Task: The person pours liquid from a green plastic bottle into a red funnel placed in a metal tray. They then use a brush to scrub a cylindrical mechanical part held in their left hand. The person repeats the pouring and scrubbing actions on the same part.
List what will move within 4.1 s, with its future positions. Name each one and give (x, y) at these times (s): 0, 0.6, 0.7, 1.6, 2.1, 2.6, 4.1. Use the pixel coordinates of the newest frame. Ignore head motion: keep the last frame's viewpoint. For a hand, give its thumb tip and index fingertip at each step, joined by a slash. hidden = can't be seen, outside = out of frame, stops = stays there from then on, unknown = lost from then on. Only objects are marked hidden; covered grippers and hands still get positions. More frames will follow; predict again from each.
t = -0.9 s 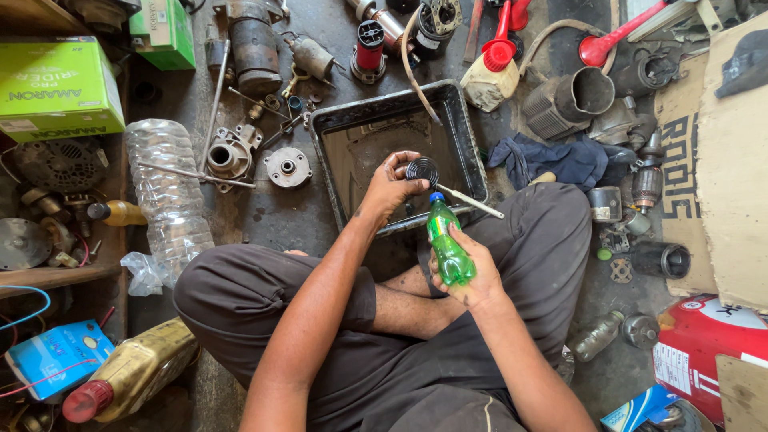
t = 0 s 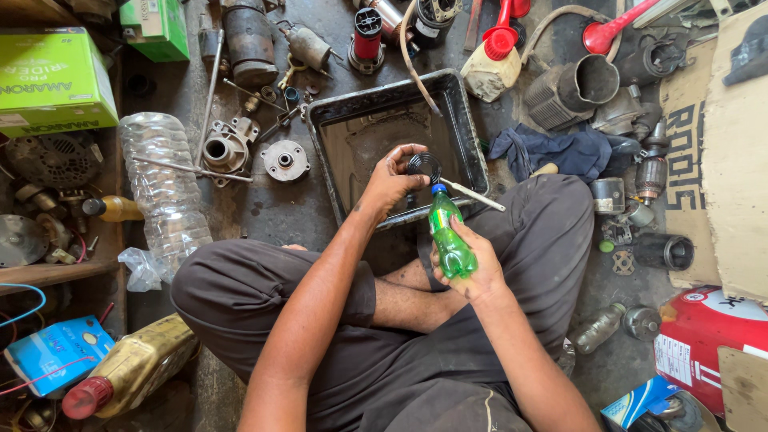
green plastic bottle with blue cap: (451, 236) (451, 235) (452, 234) (453, 234) (453, 233) (449, 237) (484, 178)
black coiled cylindrical part: (422, 167) (424, 168) (424, 168) (425, 173) (424, 164) (426, 163) (440, 158)
left hand: (426, 181)/(424, 150) (426, 182)/(427, 153) (426, 182)/(427, 153) (423, 185)/(438, 166) (427, 178)/(428, 155) (425, 169)/(427, 149) (440, 176)/(440, 142)
right hand: (456, 216)/(437, 230) (458, 216)/(438, 230) (457, 217)/(438, 230) (458, 216)/(439, 231) (458, 216)/(439, 230) (453, 219)/(435, 232) (470, 182)/(514, 156)

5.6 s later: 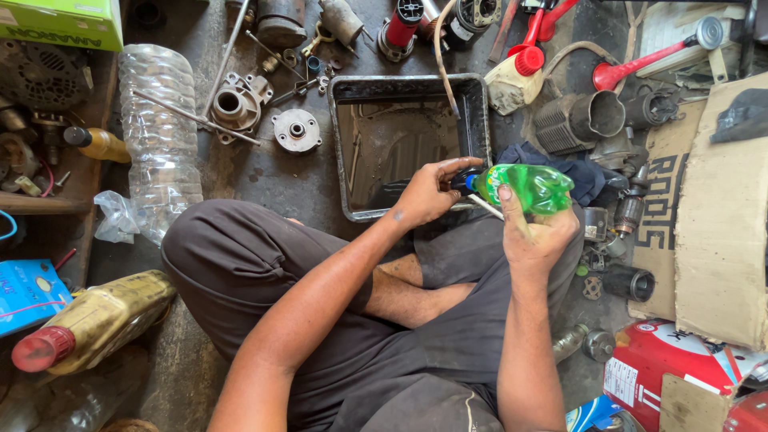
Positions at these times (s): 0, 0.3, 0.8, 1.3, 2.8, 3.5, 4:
green plastic bottle with blue cap: (523, 188) (522, 189) (521, 191) (535, 196) (532, 202) (526, 208) (527, 210)
left hand: (455, 198)/(479, 162) (452, 199)/(479, 162) (459, 196)/(474, 157) (456, 186)/(467, 156) (437, 138)/(468, 175) stops
right hand: (503, 187)/(523, 178) (500, 188)/(521, 178) (502, 190)/(519, 182) (519, 195)/(528, 188) (510, 197)/(535, 191) (504, 201)/(523, 196) (503, 203)/(522, 200)

